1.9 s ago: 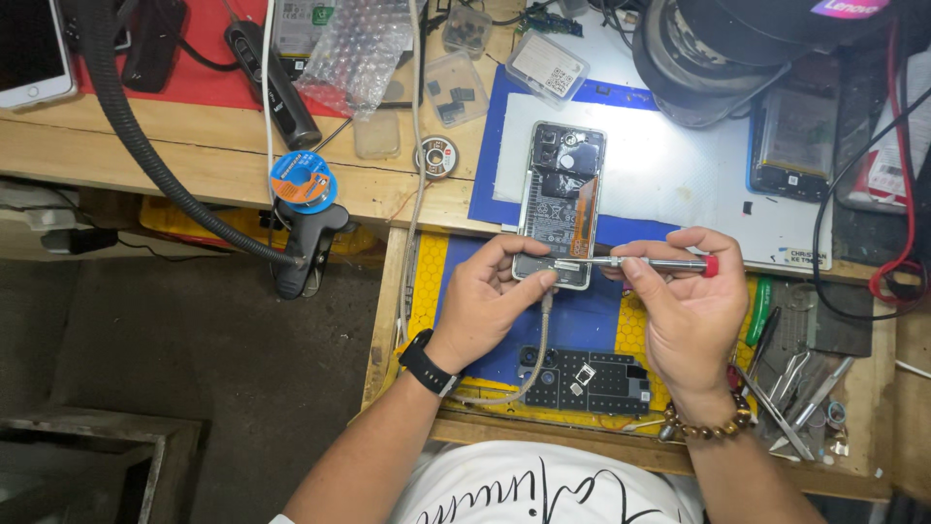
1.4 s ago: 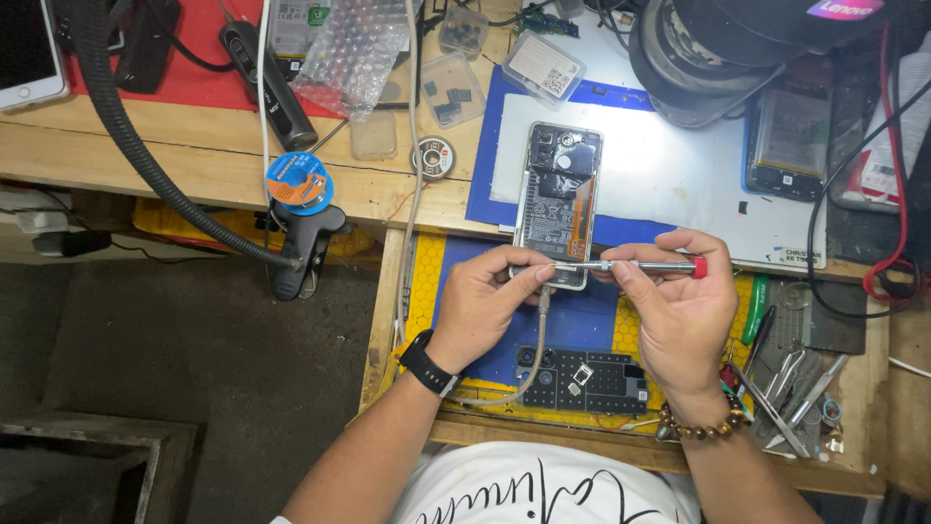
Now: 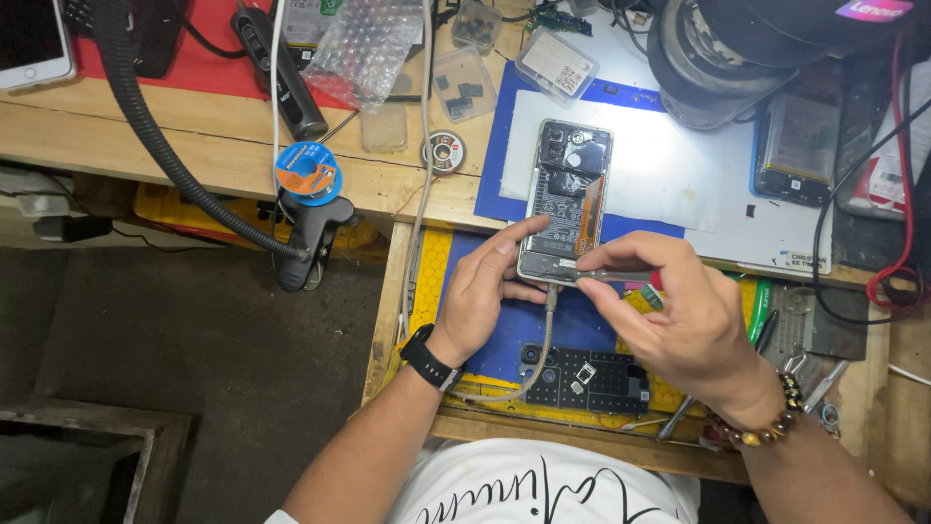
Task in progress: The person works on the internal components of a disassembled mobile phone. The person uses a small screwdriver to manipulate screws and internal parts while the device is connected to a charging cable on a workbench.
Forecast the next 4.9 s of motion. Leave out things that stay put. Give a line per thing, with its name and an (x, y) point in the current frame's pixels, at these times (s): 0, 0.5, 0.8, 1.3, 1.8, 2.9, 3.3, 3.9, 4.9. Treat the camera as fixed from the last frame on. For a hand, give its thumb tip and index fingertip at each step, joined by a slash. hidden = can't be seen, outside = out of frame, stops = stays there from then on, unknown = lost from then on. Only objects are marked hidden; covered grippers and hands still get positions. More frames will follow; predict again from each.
opened smartphone with exposed battery: (564, 202) (564, 202) (562, 202) (567, 194) (565, 196) (565, 201) (567, 203) (538, 194) (538, 197)
small silver screwdriver with red cap: (614, 275) (587, 270) (580, 270) hidden hidden hidden hidden (620, 292) (602, 287)
left hand: (506, 239)/(544, 218) (503, 238)/(544, 218) (503, 240)/(542, 219) (516, 244)/(543, 226) (527, 251)/(546, 226) (532, 252)/(550, 228) (530, 253)/(547, 223) (476, 232)/(503, 202) (476, 233)/(503, 203)
right hand: (586, 286)/(613, 244) (559, 280)/(577, 240) (553, 285)/(568, 244) (521, 298)/(536, 258) (527, 288)/(519, 254) (529, 287)/(525, 247) (539, 293)/(529, 243) (595, 292)/(624, 271) (581, 287)/(611, 268)

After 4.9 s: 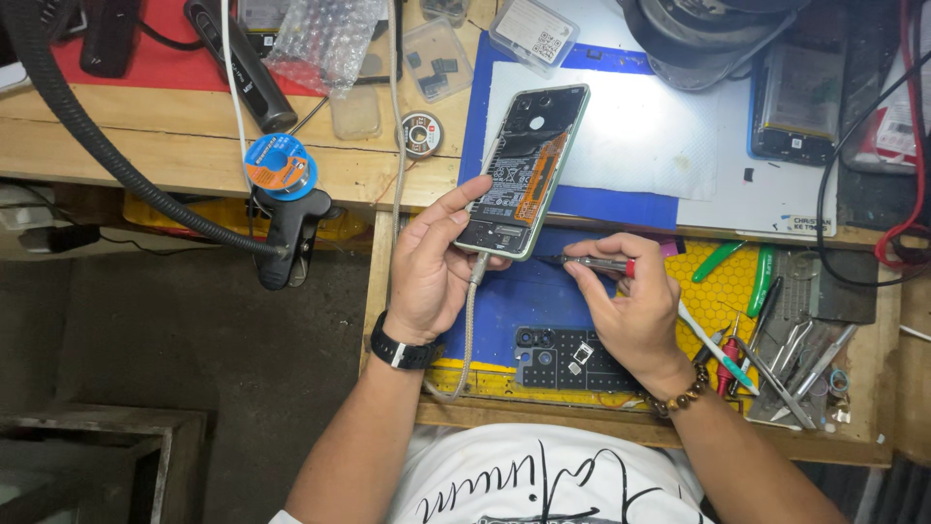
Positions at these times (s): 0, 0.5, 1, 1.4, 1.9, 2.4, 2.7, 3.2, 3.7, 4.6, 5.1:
opened smartphone with exposed battery: (524, 172) (525, 172) (546, 177) stops
small silver screwdriver with red cap: (596, 263) (600, 268) (655, 278) (671, 250) (631, 241) (639, 240) (633, 231) (630, 235) (639, 239) (635, 245) (632, 249)
left hand: (461, 214)/(488, 181) (463, 214)/(490, 181) (500, 225)/(522, 200) (539, 256)/(543, 239) (541, 259)/(546, 249) (543, 261)/(545, 252) (542, 260)/(543, 251) (544, 261)/(545, 252) (544, 265)/(546, 252) (532, 244)/(549, 236) (504, 223)/(531, 226)
right hand: (575, 265)/(604, 243) (576, 268)/(606, 246) (643, 278)/(678, 254) (663, 249)/(698, 221) (623, 242)/(656, 212) (617, 247)/(655, 209) (614, 247)/(641, 197) (610, 243)/(646, 205) (623, 244)/(659, 207) unknown

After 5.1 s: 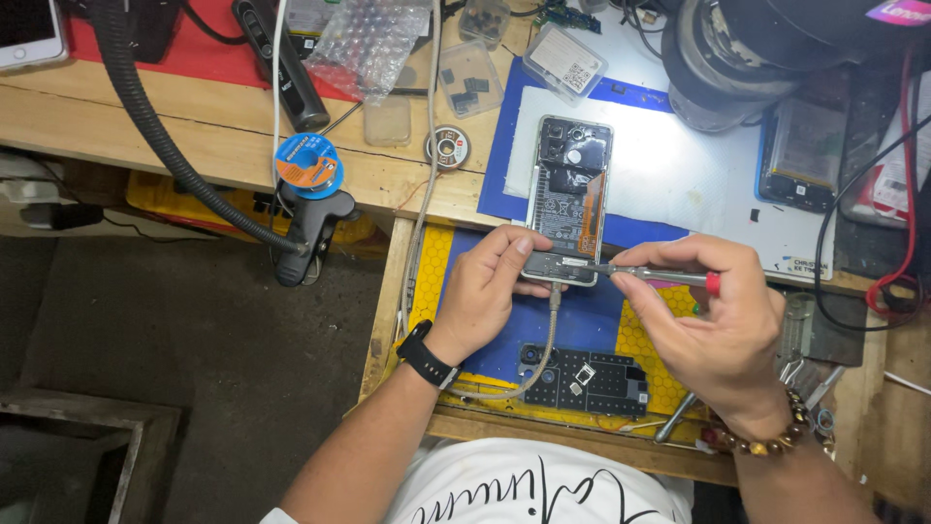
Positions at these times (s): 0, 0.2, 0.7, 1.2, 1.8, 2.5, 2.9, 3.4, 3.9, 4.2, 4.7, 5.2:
small silver screwdriver with red cap: (655, 275) (636, 275) (603, 274) (578, 258) (580, 262) hidden hidden (663, 241) (642, 250) (643, 246) (650, 247) (641, 267)
left hand: (524, 241)/(548, 246) (526, 241)/(549, 245) (529, 242)/(550, 245) (529, 243)/(549, 245) (532, 245)/(549, 247) (532, 245)/(547, 247) (534, 247)/(547, 246) (545, 261)/(554, 254) (548, 269)/(557, 260) (548, 269)/(556, 261) (544, 264)/(549, 219) (539, 267)/(520, 186)
right hand: (622, 276)/(672, 243) (601, 280)/(641, 244) (584, 289)/(591, 256) (567, 281)/(571, 234) (568, 282)/(574, 229) (568, 280)/(575, 228) (569, 278)/(570, 226) (630, 252)/(664, 199) (620, 260)/(652, 209) (622, 259)/(651, 207) (630, 258)/(663, 210) (618, 275)/(655, 231)

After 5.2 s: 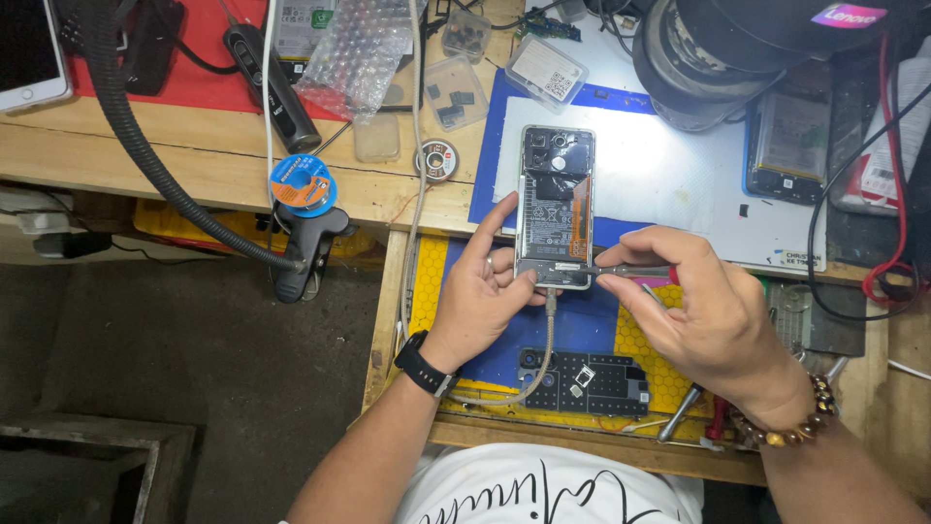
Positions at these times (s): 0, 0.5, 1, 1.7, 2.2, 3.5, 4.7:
small silver screwdriver with red cap: (626, 271) (619, 269) (612, 272) (583, 267) hidden (588, 269) (654, 341)
right hand: (605, 280)/(636, 236) (600, 280)/(627, 236) (591, 287)/(602, 245) (576, 288)/(578, 248) (571, 290)/(568, 246) (579, 282)/(578, 228) (657, 355)/(668, 345)

